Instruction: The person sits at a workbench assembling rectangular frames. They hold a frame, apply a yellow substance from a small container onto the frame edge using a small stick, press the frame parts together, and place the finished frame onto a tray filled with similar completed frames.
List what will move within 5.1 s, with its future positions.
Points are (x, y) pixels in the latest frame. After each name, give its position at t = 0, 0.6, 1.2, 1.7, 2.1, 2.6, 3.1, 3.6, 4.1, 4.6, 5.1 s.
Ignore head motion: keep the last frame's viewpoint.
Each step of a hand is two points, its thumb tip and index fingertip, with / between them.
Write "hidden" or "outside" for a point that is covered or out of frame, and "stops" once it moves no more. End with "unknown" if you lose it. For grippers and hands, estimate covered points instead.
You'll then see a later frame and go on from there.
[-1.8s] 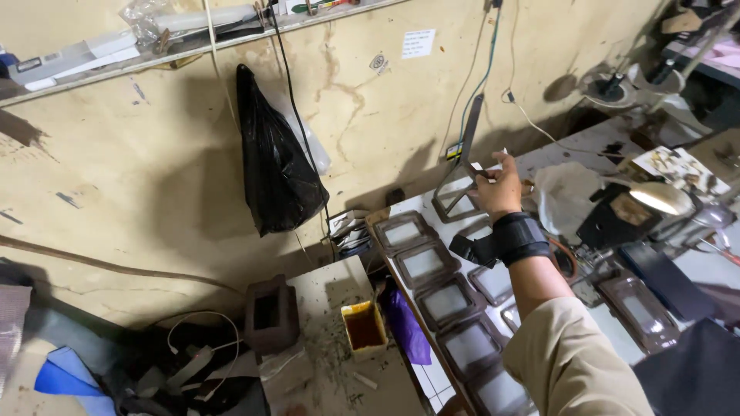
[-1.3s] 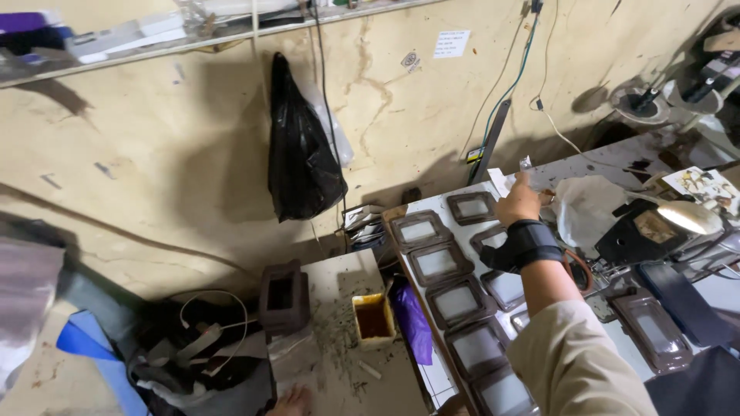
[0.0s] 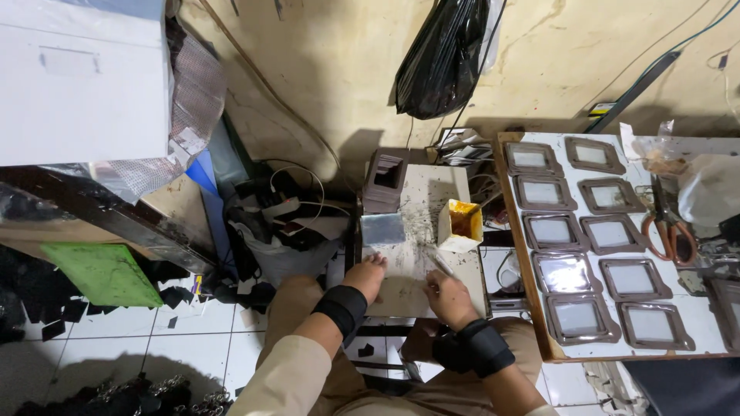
brown open rectangular frame: (387, 172) (387, 172) (387, 172) (387, 172) (387, 172) (391, 161) (415, 204) (407, 260) (404, 273) stops
small white glue applicator stick: (442, 265) (442, 265) (442, 265) (442, 265) (442, 265) (446, 246) (450, 243) (471, 235) (491, 211) (473, 207) (472, 213)
left hand: (393, 303)/(392, 252) (398, 303)/(392, 253) (399, 304)/(392, 255) (396, 304)/(391, 255) (391, 246)/(386, 245) (385, 184)/(384, 186) (415, 231)/(412, 235) (406, 287)/(401, 287) (392, 276)/(390, 255) (390, 272)/(389, 255) (389, 268)/(389, 254)
right hand: (426, 288)/(428, 280) (428, 282)/(431, 279) (434, 280)/(436, 277) (430, 279)/(433, 275) (432, 281)/(435, 282) (444, 267)/(447, 261) (446, 269)/(445, 258) (462, 245)/(461, 240) (486, 216)/(490, 209) (473, 213)/(474, 206) (474, 216)/(475, 209)

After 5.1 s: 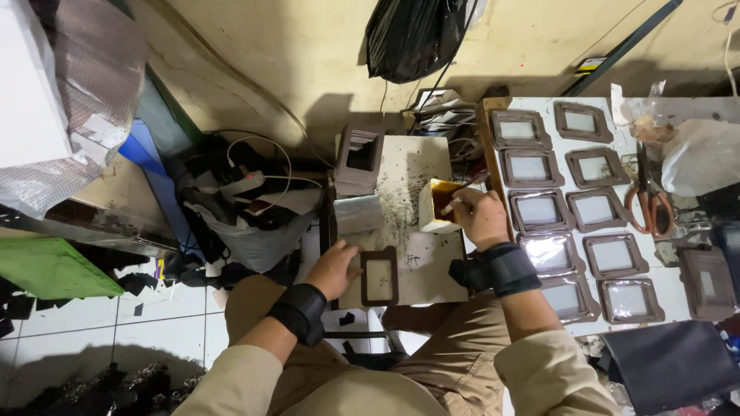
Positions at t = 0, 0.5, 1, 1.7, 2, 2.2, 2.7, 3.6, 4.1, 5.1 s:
small white glue applicator stick: (453, 206) (455, 202) (464, 208) (380, 249) (378, 249) (377, 249) (379, 261) (453, 203) (450, 203) (383, 246)
right hand: (456, 205)/(457, 197) (452, 206)/(453, 198) (459, 206)/(457, 198) (378, 253)/(379, 245) (378, 254)/(378, 245) (380, 253)/(381, 245) (378, 263)/(378, 255) (453, 205)/(457, 197) (450, 207)/(450, 198) (380, 248)/(380, 241)

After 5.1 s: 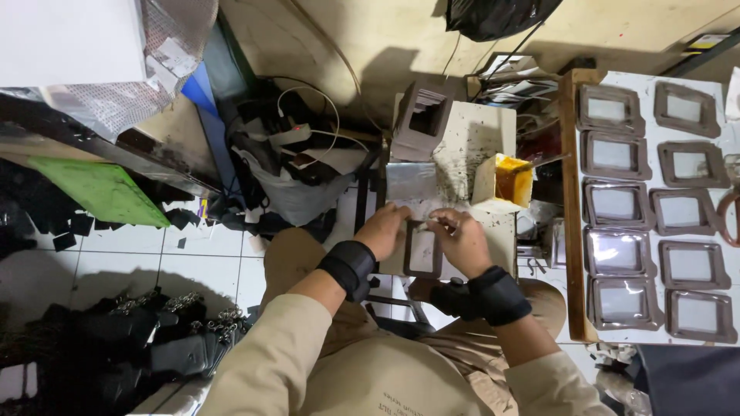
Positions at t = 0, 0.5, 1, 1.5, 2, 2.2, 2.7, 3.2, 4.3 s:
small white glue applicator stick: (431, 223) (423, 224) (426, 240) (422, 226) (421, 257) (418, 261) (450, 247) (509, 187) (416, 219)
left hand: (406, 228)/(412, 217) (404, 232)/(408, 220) (404, 229)/(407, 220) (401, 227)/(407, 219) (406, 229)/(406, 219) (405, 230)/(406, 218) (405, 233)/(407, 221) (427, 235)/(435, 231) (387, 225)/(389, 213)
right hand: (427, 224)/(428, 217) (424, 224)/(424, 217) (424, 243)/(424, 235) (421, 229)/(423, 222) (420, 258)/(420, 252) (417, 263)/(415, 258) (453, 247)/(449, 244) (510, 191)/(512, 181) (414, 223)/(414, 216)

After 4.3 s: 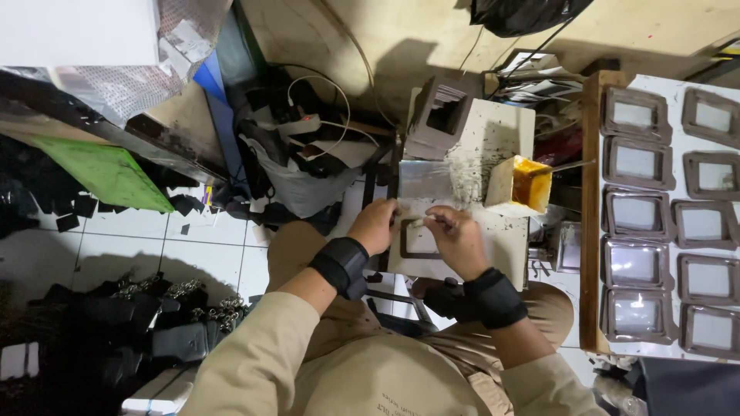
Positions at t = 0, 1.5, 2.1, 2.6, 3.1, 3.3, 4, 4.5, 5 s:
small white glue applicator stick: (427, 220) (423, 251) (534, 188) (528, 194) (495, 218) (451, 220) (437, 214) (436, 227) (432, 247)
left hand: (395, 223)/(398, 211) (397, 227)/(396, 214) (422, 257)/(420, 250) (411, 248)/(399, 230) (417, 234)/(416, 214) (417, 235)/(419, 214) (419, 237)/(421, 212) (417, 240)/(421, 214) (424, 274)/(421, 209)
right hand: (423, 223)/(425, 215) (426, 248)/(421, 244) (537, 190)/(540, 179) (533, 194)/(533, 186) (500, 215)/(497, 205) (452, 221)/(451, 210) (439, 215)/(438, 209) (435, 229)/(437, 223) (433, 248)/(430, 242)

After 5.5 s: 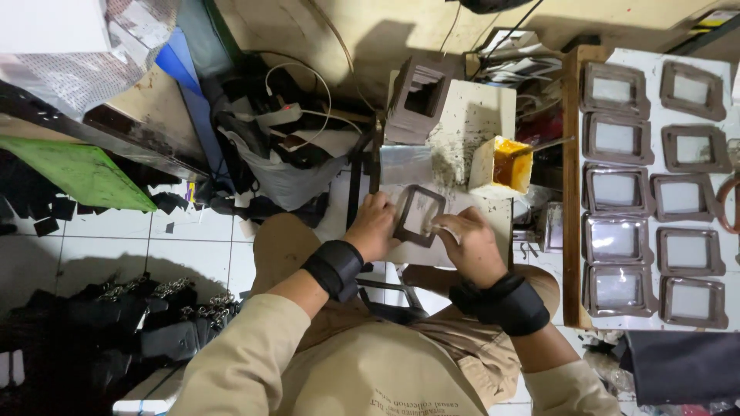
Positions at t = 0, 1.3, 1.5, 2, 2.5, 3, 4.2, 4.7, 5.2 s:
brown open rectangular frame: (420, 216) (422, 215) (422, 215) (422, 218) (409, 235) stops
small white glue applicator stick: (434, 228) (411, 235) (417, 236) (460, 223) (496, 219) (518, 210) (519, 198) stops
left hand: (396, 242)/(393, 220) (395, 229)/(388, 220) (395, 228)/(387, 220) (394, 228)/(394, 216) (433, 208)/(439, 210) (404, 170)/(404, 154) (418, 182)/(400, 182) (423, 193)/(424, 178) (433, 182)/(429, 181)
right hand: (437, 231)/(431, 224) (419, 233)/(413, 237) (420, 237)/(414, 240) (460, 227)/(457, 225) (503, 225)/(506, 216) (525, 217)/(532, 206) (525, 202)/(531, 197) stops

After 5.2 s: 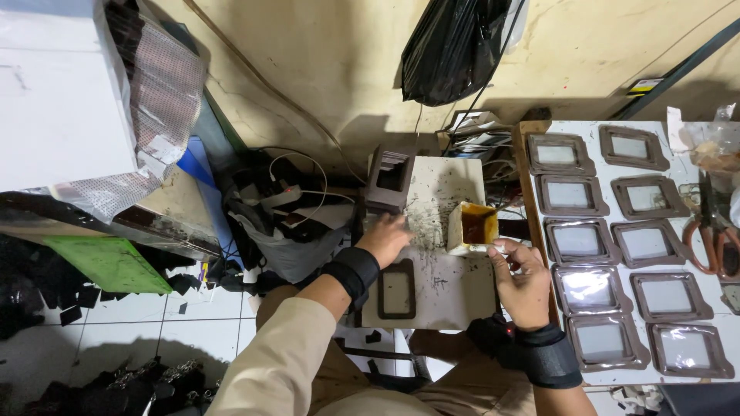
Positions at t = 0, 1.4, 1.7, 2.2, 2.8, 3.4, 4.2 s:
left hand: (411, 238)/(407, 237) (382, 240)/(368, 226) (383, 238)/(368, 221) (382, 237)/(369, 220) (381, 236)/(372, 223) (378, 233)/(374, 220) (374, 228)/(372, 223)

